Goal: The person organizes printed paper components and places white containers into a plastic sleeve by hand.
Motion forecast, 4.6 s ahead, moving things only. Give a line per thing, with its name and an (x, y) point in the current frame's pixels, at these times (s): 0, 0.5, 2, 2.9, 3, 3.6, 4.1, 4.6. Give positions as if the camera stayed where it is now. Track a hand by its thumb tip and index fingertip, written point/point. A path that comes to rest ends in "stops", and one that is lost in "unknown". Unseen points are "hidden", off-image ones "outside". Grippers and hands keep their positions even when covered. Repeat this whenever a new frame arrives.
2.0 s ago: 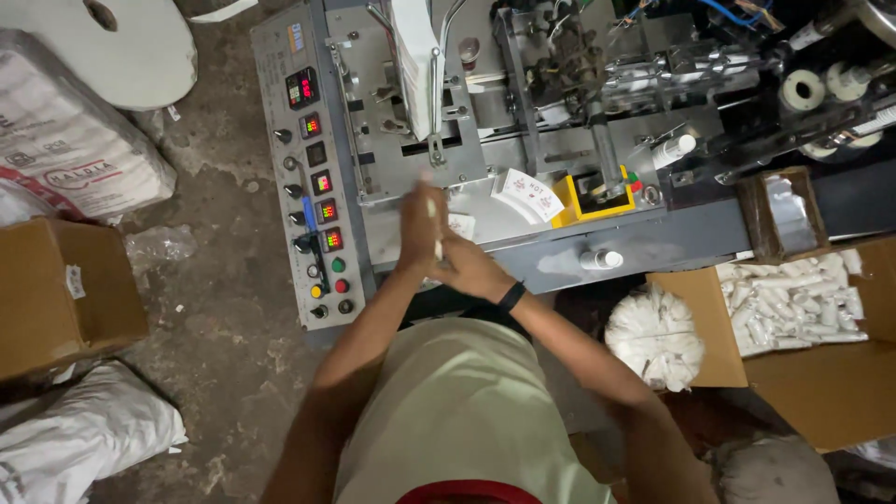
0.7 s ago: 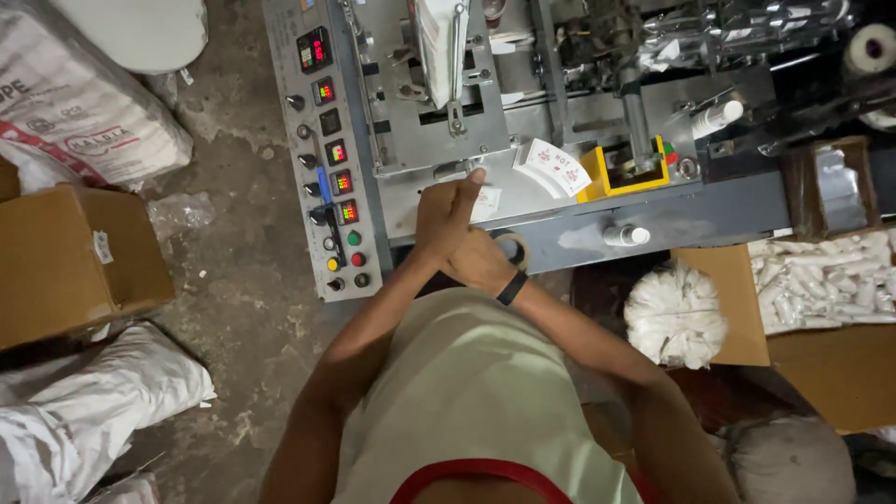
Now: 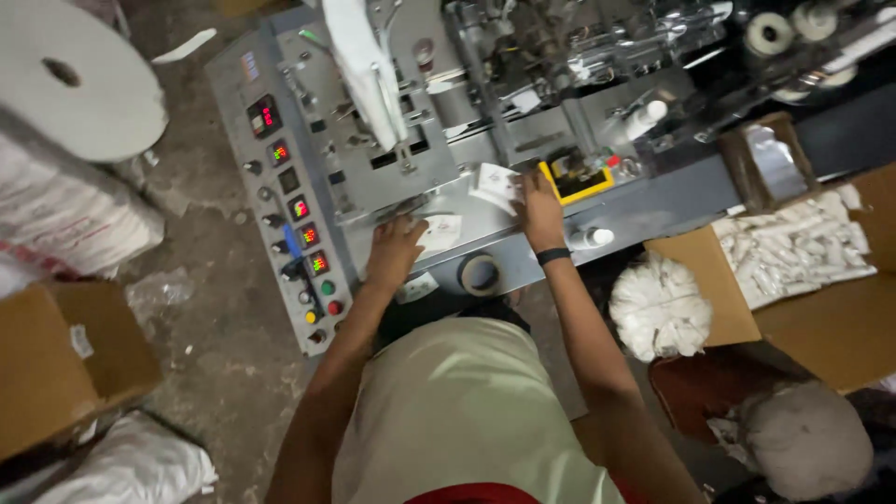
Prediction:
stack of printed paper cup blanks: (434, 232) (415, 220) (427, 231) stops
left hand: (422, 251)/(425, 224) (398, 198)/(412, 197) (416, 244)/(415, 215) (557, 182)/(544, 166) (584, 169)/(572, 153) (628, 132)/(617, 108) (632, 126)/(624, 109) (631, 133)/(624, 115)
right hand: (515, 199)/(524, 175) (429, 253)/(419, 211) (438, 233)/(441, 196) (624, 153)/(627, 147) (622, 148)/(629, 143) (572, 97)/(568, 101) (571, 91)/(568, 95) (569, 90)/(575, 93)

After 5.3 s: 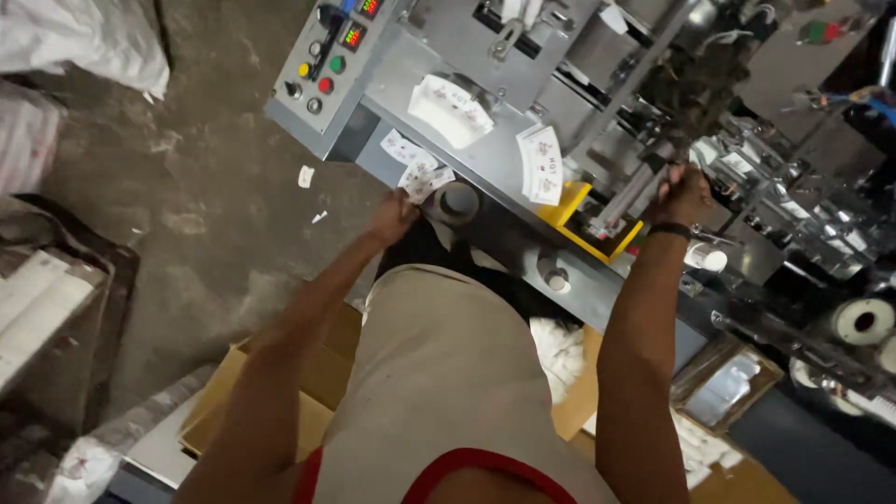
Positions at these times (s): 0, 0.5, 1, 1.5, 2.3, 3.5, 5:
stack of printed paper cup blanks: (451, 111) (451, 111) (451, 111) (451, 111) (451, 111) (448, 109) (419, 95)
single curved paper blank: hidden (738, 237) (412, 203) (413, 159) (413, 159) hidden hidden
loose printed paper blank: (424, 181) (426, 185) (323, 132) (301, 78) (366, 156) hidden hidden
left hand: (420, 214)/(412, 198) (430, 190)/(424, 171) (340, 159)/(334, 133) (308, 114)/(303, 76) (385, 198)/(400, 202) (407, 91)/(407, 50) (417, 15)/(426, 68)
right hand: (698, 165)/(690, 170) (696, 249)/(686, 253) (415, 193)/(423, 188) (426, 175)/(429, 164) (374, 166)/(368, 128) (444, 116)/(474, 86) (357, 96)/(446, 57)

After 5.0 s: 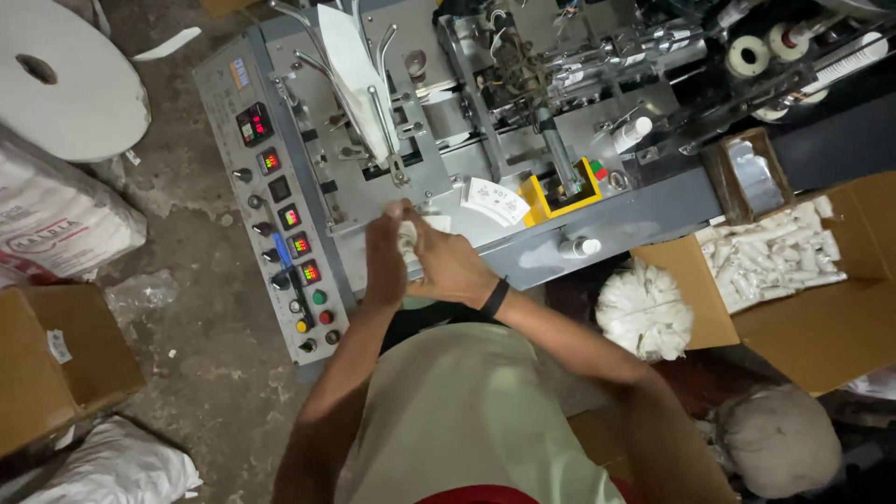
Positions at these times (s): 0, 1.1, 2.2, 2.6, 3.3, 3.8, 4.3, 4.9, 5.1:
stack of printed paper cup blanks: (410, 246) (427, 234) (387, 233) (401, 247) (383, 239) (424, 235) (401, 231) (386, 244) (413, 239)
left hand: (386, 207)/(413, 224) (436, 230)/(428, 203) (321, 209)/(366, 216) (356, 222)/(399, 237) (379, 206)/(394, 218) (417, 248)/(415, 229) (369, 203)/(391, 211) (371, 226)/(375, 215) (403, 239)/(379, 226)
right hand: (392, 284)/(411, 209) (497, 217)/(501, 186) (406, 263)/(406, 221) (403, 284)/(406, 220) (394, 271)/(391, 226) (505, 218)/(506, 194) (419, 276)/(408, 232) (400, 274)/(399, 231) (431, 241)/(427, 209)

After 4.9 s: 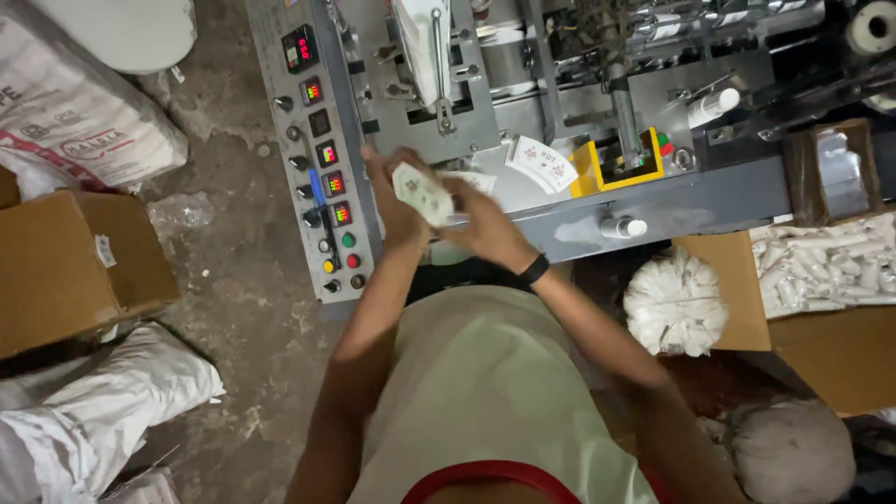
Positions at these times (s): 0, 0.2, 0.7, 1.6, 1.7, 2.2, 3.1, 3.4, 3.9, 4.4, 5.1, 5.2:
stack of printed paper cup blanks: (423, 195) (451, 194) (460, 246) (436, 205) (429, 208) (434, 209) (457, 214) (454, 1) outside outside hidden hidden
left hand: (411, 174)/(415, 162) (440, 192)/(418, 175) (469, 254)/(446, 264) (444, 231)/(414, 184) (440, 226)/(411, 178) (437, 220)/(429, 198) (433, 233)/(428, 194) (387, 118)/(353, 75) (406, 72)/(388, 56) (419, 46)/(402, 47) (375, 117)/(417, 150) (357, 111)/(409, 155)
right hand: (435, 228)/(440, 183) (470, 198)/(471, 163) (453, 233)/(448, 216) (444, 208)/(440, 149) (414, 184)/(408, 135) (432, 238)/(423, 186) (474, 225)/(484, 186) (470, 79)/(510, 18) (524, 128)/(537, 111) (549, 186)/(558, 165) (441, 217)/(432, 170) (442, 215)/(443, 180)

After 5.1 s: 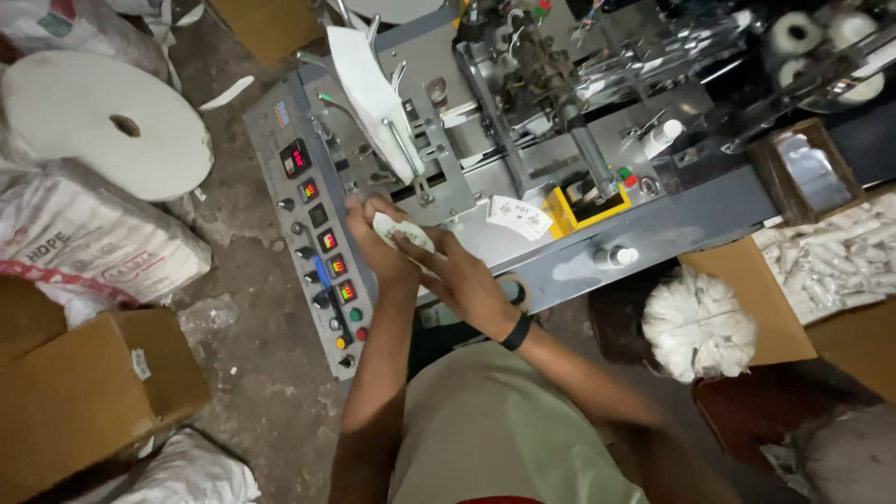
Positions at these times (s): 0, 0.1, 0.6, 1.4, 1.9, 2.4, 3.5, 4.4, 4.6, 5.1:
second stack of printed paper cup blanks: (405, 238) (401, 248) (446, 268) (429, 232) (400, 221) (420, 273) (449, 266) (434, 248) (416, 246) (431, 258)
left hand: (349, 203)/(390, 223) (331, 201)/(382, 229) (439, 274)/(432, 259) (386, 201)/(408, 205) (339, 190)/(383, 206) (350, 242)/(381, 246) (438, 286)/(436, 267) (394, 212)/(428, 224) (367, 219)/(401, 223) (411, 229)/(432, 255)
right hand: (420, 276)/(402, 237) (417, 274)/(411, 244) (464, 272)/(458, 256) (442, 278)/(426, 234) (430, 257)/(428, 239) (457, 281)/(448, 261) (506, 228)/(518, 209) (435, 282)/(450, 235) (428, 293)/(419, 248) (430, 299)/(450, 278)

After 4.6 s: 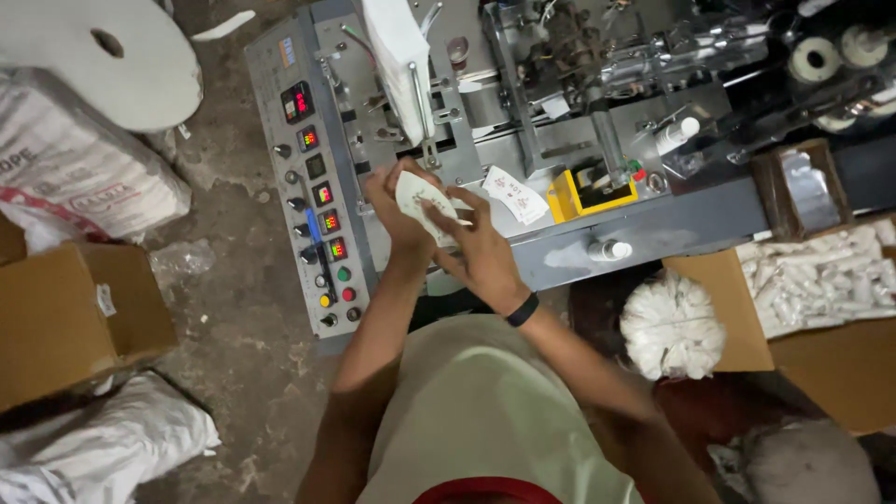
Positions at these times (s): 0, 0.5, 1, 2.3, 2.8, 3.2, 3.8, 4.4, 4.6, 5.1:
fanned pile of printed paper cup blanks: (515, 195) (515, 195) (515, 195) (515, 195) (511, 194) (467, 221) (444, 207) (431, 219) hidden hidden
second stack of printed paper cup blanks: (427, 204) (439, 220) (415, 218) (453, 231) (451, 229) (445, 239) (445, 239) (437, 238) (435, 237) (448, 266)
left hand: (377, 171)/(412, 180) (425, 187)/(441, 217) (359, 191)/(395, 204) (442, 245)/(441, 226) (441, 248)/(443, 227) (463, 226)/(465, 217) (450, 216)/(449, 194) (425, 225)/(416, 214) (432, 245)/(416, 220) (457, 280)/(455, 276)
right hand: (431, 256)/(429, 208) (429, 264)/(452, 245) (427, 255)/(432, 211) (467, 230)/(468, 197) (518, 216)/(519, 192) (487, 249)/(476, 216) (454, 244)/(466, 205) (449, 237)/(453, 208) (441, 241)/(452, 208) (443, 265)/(440, 237)

